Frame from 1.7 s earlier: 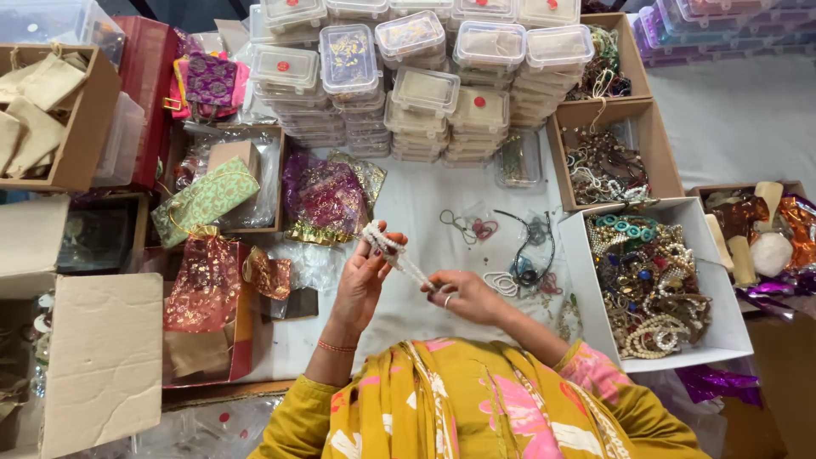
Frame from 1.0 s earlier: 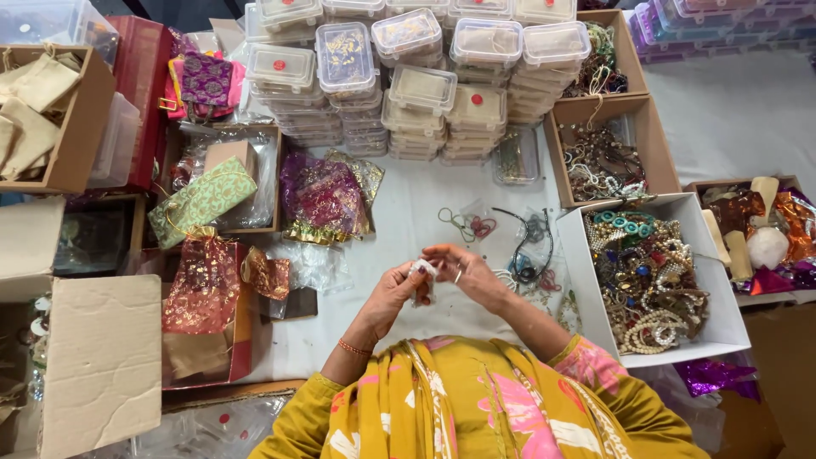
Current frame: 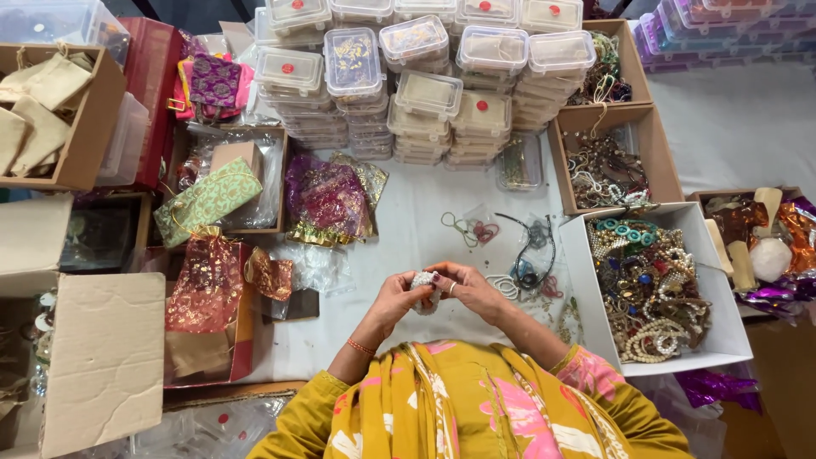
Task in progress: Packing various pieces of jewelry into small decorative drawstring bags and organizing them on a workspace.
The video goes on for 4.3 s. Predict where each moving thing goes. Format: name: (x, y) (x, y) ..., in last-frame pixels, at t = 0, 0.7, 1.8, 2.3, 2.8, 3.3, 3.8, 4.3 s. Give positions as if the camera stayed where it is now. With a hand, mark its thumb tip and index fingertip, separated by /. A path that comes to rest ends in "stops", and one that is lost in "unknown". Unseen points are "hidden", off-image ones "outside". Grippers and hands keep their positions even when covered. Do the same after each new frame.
white bead necklace: (425, 282) (448, 280) (469, 283) (465, 282) hidden hidden hidden hidden
small clear plastic bag: hidden hidden hidden hidden (432, 263) (438, 263) (412, 246) (435, 269)
left hand: (430, 286)/(433, 286) (363, 249)/(358, 244) (246, 218)/(249, 213) (299, 222)/(299, 224) (457, 299)/(458, 294) (392, 241)/(418, 251) (414, 255)/(416, 258) (431, 272)/(430, 271)
right hand: (436, 277)/(424, 275) (451, 277)/(446, 265) (472, 277)/(471, 270) (467, 280)/(473, 262) (458, 261)/(451, 256) (459, 269)/(451, 259) (436, 283)/(434, 260) (451, 265)/(442, 265)

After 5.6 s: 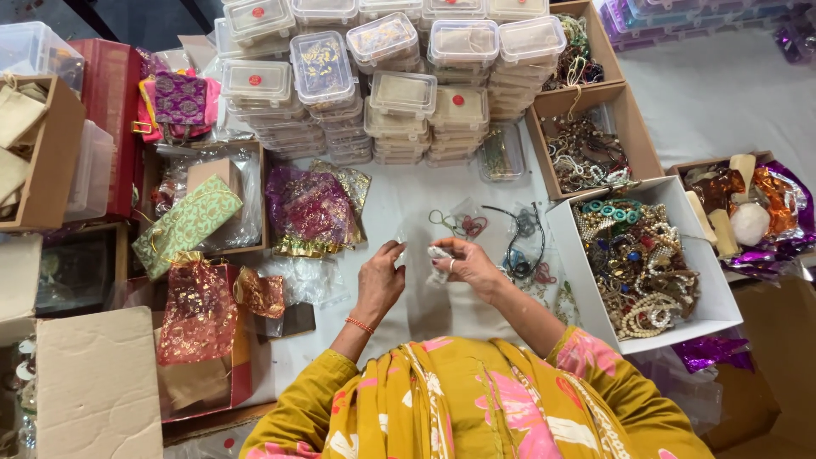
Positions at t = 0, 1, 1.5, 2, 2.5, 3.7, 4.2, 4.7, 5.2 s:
white bead necklace: (439, 261) (433, 268) (430, 271) (431, 265) (427, 277) (432, 273) stops
small clear plastic bag: (405, 258) (422, 261) (431, 240) (437, 241) (424, 252) (432, 268) stops
left hand: (403, 268)/(405, 246) (401, 278)/(422, 247) (411, 270)/(412, 236) (403, 252)/(425, 254) (411, 259)/(424, 269) (405, 265)/(410, 264) (422, 286)/(423, 258) (412, 262)/(418, 260) (387, 252)/(385, 245)
right hand: (438, 261)/(432, 247) (449, 261)/(432, 227) (448, 247)/(433, 250) (457, 244)/(446, 241) (453, 256)/(441, 250) (459, 260)/(460, 257) (464, 262)/(459, 259) (478, 239)/(451, 254) (455, 268)/(449, 254)

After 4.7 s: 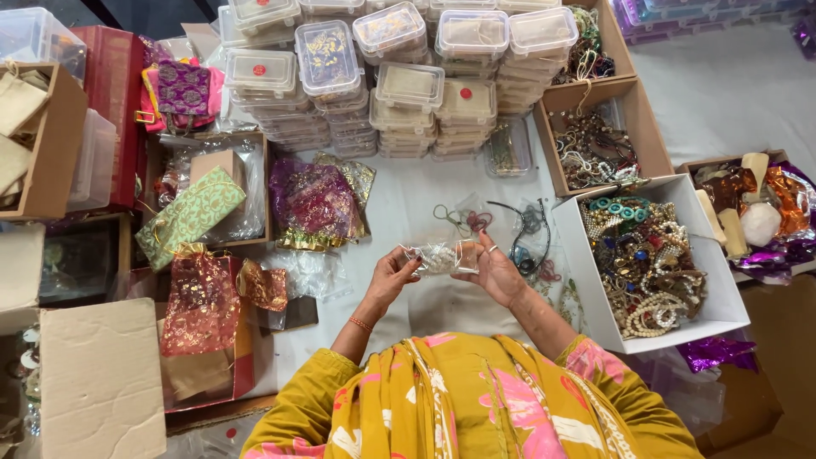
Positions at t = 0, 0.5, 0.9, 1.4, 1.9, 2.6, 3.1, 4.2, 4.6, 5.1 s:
white bead necklace: (437, 258) (440, 263) (450, 266) stops
purple organza drawstring bag with gold trim: (311, 199) (311, 199) (310, 194) (365, 224) (361, 215) (367, 218) (385, 230) (382, 243) (385, 246) (377, 231)
red and gold organza drawstring bag: hidden hidden hidden (314, 203) (314, 203) (314, 203) (314, 203) (324, 197) (324, 198) (327, 188)
left hand: (417, 257)/(422, 254) (391, 246)/(389, 239) (355, 230)/(345, 214) (403, 264)/(397, 255) (387, 238)/(386, 236) (382, 244)/(382, 246) (354, 205)/(367, 206) (327, 219)/(328, 207) (343, 220)/(331, 216) (337, 201)/(330, 202)
right hand: (484, 234)/(456, 249) (460, 264)/(454, 250) stops

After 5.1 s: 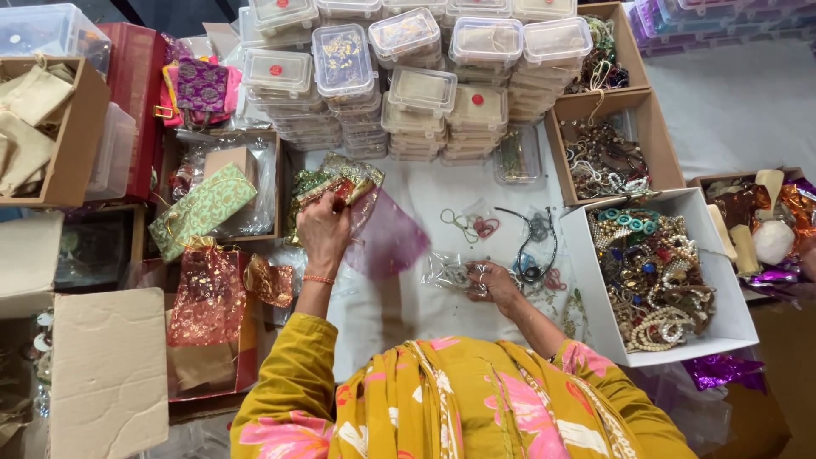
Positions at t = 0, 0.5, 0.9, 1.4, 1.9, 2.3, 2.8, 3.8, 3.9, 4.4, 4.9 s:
small clear plastic bag: (447, 272) (446, 271) (445, 270) (446, 270) (448, 264) (440, 256) (453, 263) (434, 262) (431, 264) (434, 300) hidden
purple organza drawstring bag with gold trim: (384, 235) (389, 232) (391, 230) (389, 232) (389, 228) (397, 222) (393, 239) (428, 264) (428, 267) (429, 285) (447, 300)
left hand: (346, 203)/(339, 204) (408, 275)/(403, 255) (399, 270)/(392, 255) (389, 254)/(384, 247) (385, 257)/(394, 242) (401, 261)/(413, 237) (423, 276)/(444, 242) (412, 272)/(433, 232) (411, 275)/(436, 238) (376, 260)/(396, 235) (409, 273)/(385, 246)
right hand: (470, 275)/(466, 267) (470, 275)/(465, 267) (471, 275)/(466, 267) (471, 274)/(466, 266) (475, 271)/(470, 261) (464, 262)/(461, 252) (456, 264)/(452, 251) (476, 245)/(470, 231) (464, 265)/(457, 231) (461, 258)/(451, 262) (488, 260)/(481, 253)

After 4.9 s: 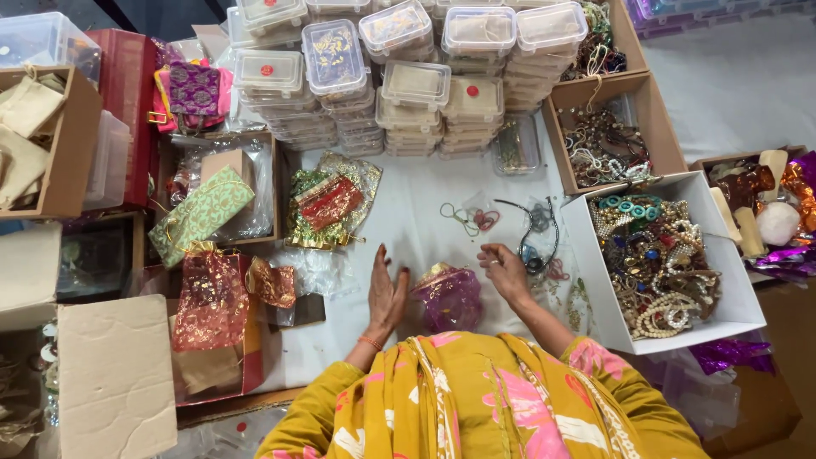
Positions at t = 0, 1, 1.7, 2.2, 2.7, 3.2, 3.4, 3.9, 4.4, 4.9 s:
purple organza drawstring bag with gold trim: (447, 297) (414, 275) (428, 275) (425, 257) (435, 262) (451, 258) (428, 236) (435, 258) (433, 267) (439, 273)
left hand: (409, 271)/(384, 244) (379, 252)/(349, 237) (420, 288)/(415, 267) (419, 260)/(416, 250) (426, 291)/(406, 236) (441, 290)/(444, 269) (431, 278)/(420, 269) (419, 282)/(417, 276) (396, 260)/(386, 253) (415, 253)/(418, 238)
right hand: (488, 255)/(482, 247) (479, 269)/(471, 254) (450, 294)/(437, 280) (434, 287)/(442, 245) (452, 257)/(455, 246) (468, 232)/(471, 206) (466, 246)/(479, 226) (465, 268)/(460, 250) (473, 278)/(465, 272) (479, 276)/(469, 246)

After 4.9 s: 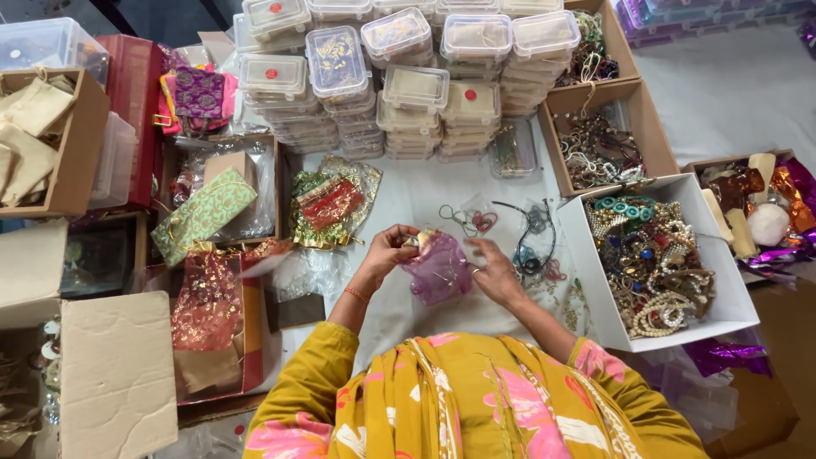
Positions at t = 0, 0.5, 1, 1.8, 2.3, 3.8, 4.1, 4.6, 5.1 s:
purple organza drawstring bag with gold trim: (437, 268) (434, 270) (430, 268) (450, 254) (434, 249) (445, 267) (447, 273) (443, 274) (441, 266)
left hand: (414, 249)/(417, 235) (398, 267)/(400, 241) (426, 275)/(421, 238) (449, 251)/(447, 233) (462, 280)/(471, 261) (410, 262)/(413, 262) (418, 286)/(417, 262) (409, 266)/(390, 243) (435, 297)/(426, 261)
right hand: (477, 272)/(467, 242) (452, 266)/(449, 262) (449, 300)/(440, 292) (443, 281)/(443, 272) (439, 274)/(437, 260) (450, 273)/(446, 246) (459, 248)/(449, 256) (450, 263)/(450, 266) (454, 260)/(440, 260)

